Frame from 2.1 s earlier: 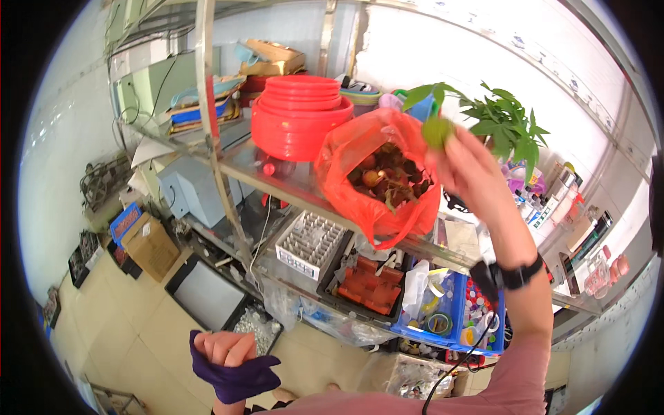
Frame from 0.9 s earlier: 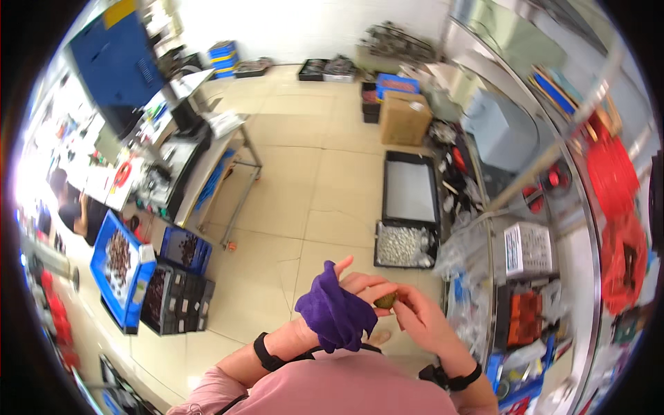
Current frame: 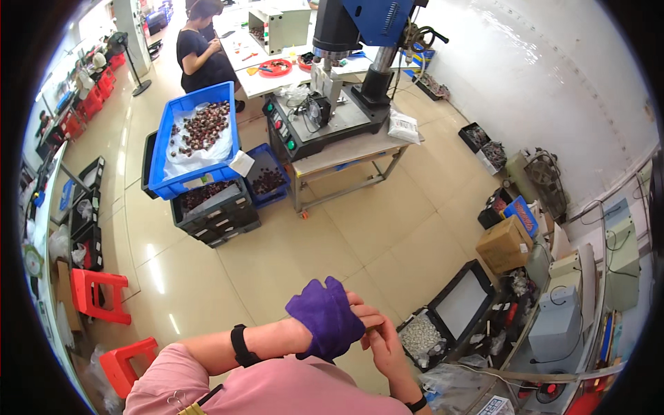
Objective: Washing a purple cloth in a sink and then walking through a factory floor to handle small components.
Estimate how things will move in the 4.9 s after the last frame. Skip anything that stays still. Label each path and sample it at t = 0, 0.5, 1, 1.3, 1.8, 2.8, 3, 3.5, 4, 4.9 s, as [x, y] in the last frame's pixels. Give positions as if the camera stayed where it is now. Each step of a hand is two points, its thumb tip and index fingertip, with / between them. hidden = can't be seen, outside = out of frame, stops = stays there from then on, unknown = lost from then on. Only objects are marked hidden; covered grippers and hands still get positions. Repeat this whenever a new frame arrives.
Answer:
small green lychee: [370, 329] hidden hidden hidden [246, 162] [245, 147] [242, 136] [241, 131] [245, 127] [247, 129]
purple cloth: [327, 317] [269, 265] [222, 176] [217, 164] [212, 162] [205, 154] [202, 146] [202, 147] [206, 148] [208, 149]
left hand: [356, 330]/[374, 321] [299, 265]/[311, 252] [241, 172]/[250, 165] [237, 166]/[246, 155] [241, 165]/[249, 147] [241, 155]/[246, 134] [239, 146]/[243, 122] [240, 139]/[239, 114] stops
right hand: [368, 330]/[364, 317] [314, 261]/[306, 251] [256, 176]/[248, 176] [251, 163]/[246, 158] [254, 163]/[252, 154] [256, 150]/[250, 137] [255, 140]/[248, 127] [252, 138]/[245, 125] [256, 131]/[253, 121] [261, 131]/[256, 119]

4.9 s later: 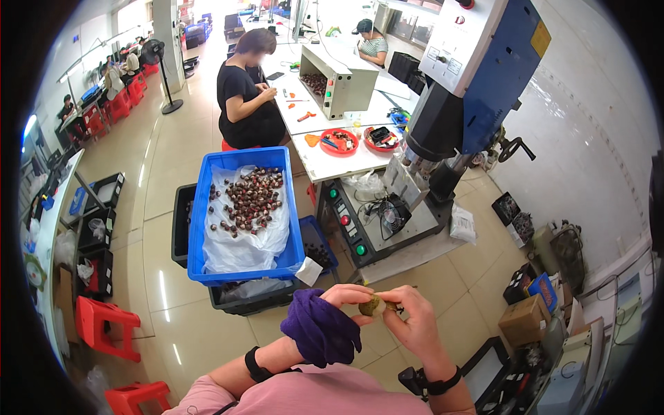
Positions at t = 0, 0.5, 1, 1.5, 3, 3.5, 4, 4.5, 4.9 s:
small green lychee: [371, 307] [372, 310] [380, 311] [399, 303] [370, 320] [356, 323] [359, 330] [356, 353] [364, 366]
purple cloth: [321, 328] [319, 332] [325, 327] [339, 328] [303, 324] [290, 323] [293, 327] [271, 333] [242, 370]
left hand: [370, 321]/[366, 300] [369, 323]/[369, 299] [371, 320]/[372, 301] [390, 317]/[390, 288] [357, 328]/[360, 306] [343, 331]/[347, 310] [345, 334]/[349, 314] [337, 359]/[349, 331] outside
right hand: [387, 308]/[383, 295] [387, 311]/[383, 297] [395, 309]/[394, 300] [414, 306]/[417, 287] [381, 318]/[374, 308] [370, 316]/[363, 312] [373, 319]/[364, 313] [377, 343]/[375, 328] outside

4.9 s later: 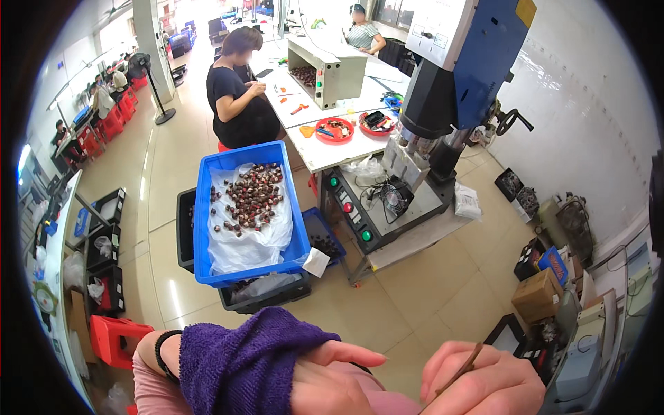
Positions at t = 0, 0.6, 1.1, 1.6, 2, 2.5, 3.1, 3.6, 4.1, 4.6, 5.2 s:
small green lychee: [378, 355] [386, 364] [390, 367] outside hidden hidden hidden hidden hidden hidden hidden
purple cloth: [245, 365] [279, 358] [340, 288] [389, 354] [397, 411] [387, 410] [370, 361] [313, 294] [219, 226] [325, 279] [393, 321]
left hand: outside outside [369, 295]/[389, 282] [401, 361]/[428, 365] [408, 411]/[435, 413] [410, 407]/[436, 404] [359, 336]/[377, 309] [319, 304]/[338, 274] [233, 229]/[232, 215] [339, 294]/[346, 279] [346, 292]/[350, 284]
right hand: outside outside/[459, 400] [396, 370]/[398, 374] outside unknown

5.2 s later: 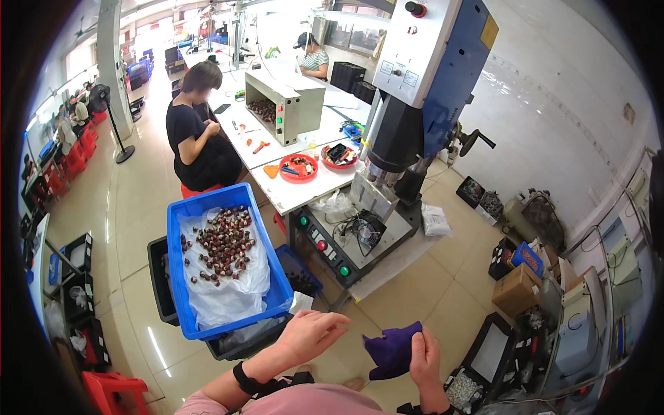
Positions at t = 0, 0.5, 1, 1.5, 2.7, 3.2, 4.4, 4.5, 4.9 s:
purple cloth: [392, 351] [338, 359] [360, 353] [377, 362] [297, 348] [288, 350] [292, 353] [296, 352] [288, 352]
left hand: [343, 334]/[345, 326] [356, 360]/[359, 351] [342, 358]/[350, 348] [326, 360]/[331, 347] [330, 358]/[329, 355] [320, 349]/[317, 346] [317, 337]/[322, 328] [323, 333]/[323, 328] [319, 335]/[315, 333]
right hand: [413, 335]/[413, 344] [341, 364]/[345, 355] [376, 354]/[378, 348] [387, 357]/[390, 356] [371, 362]/[370, 354] [393, 391]/[396, 385] [387, 366]/[388, 356] [383, 363]/[383, 353] [377, 368]/[378, 358]

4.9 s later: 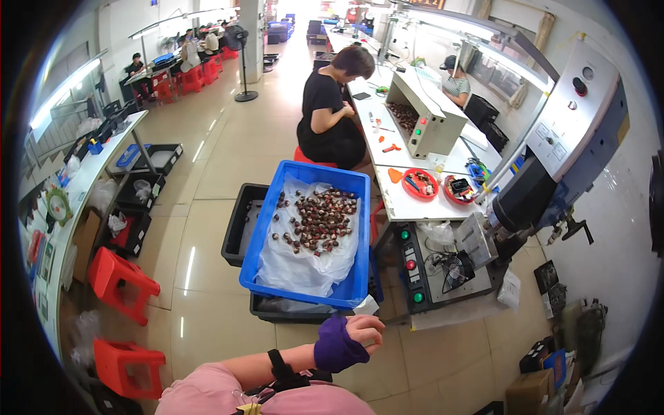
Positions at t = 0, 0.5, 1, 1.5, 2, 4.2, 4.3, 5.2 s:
left hand: [377, 344]/[376, 341] [372, 346]/[383, 339] [390, 348]/[398, 340] [381, 344]/[389, 334] [379, 344]/[387, 335] unknown
right hand: [392, 395]/[397, 387] [391, 413]/[398, 408] outside outside [389, 410]/[388, 406] outside outside outside

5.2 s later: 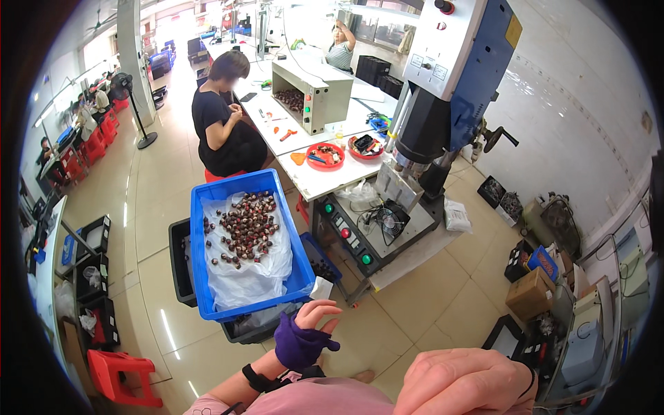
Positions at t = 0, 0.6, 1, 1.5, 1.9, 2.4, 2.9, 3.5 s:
left hand: [337, 324]/[337, 312] [333, 323]/[335, 313] [332, 321]/[334, 311] [333, 319]/[335, 308] [325, 317]/[326, 308] stops
right hand: outside outside outside outside [417, 412]/[413, 412] [420, 408]/[415, 403] outside outside

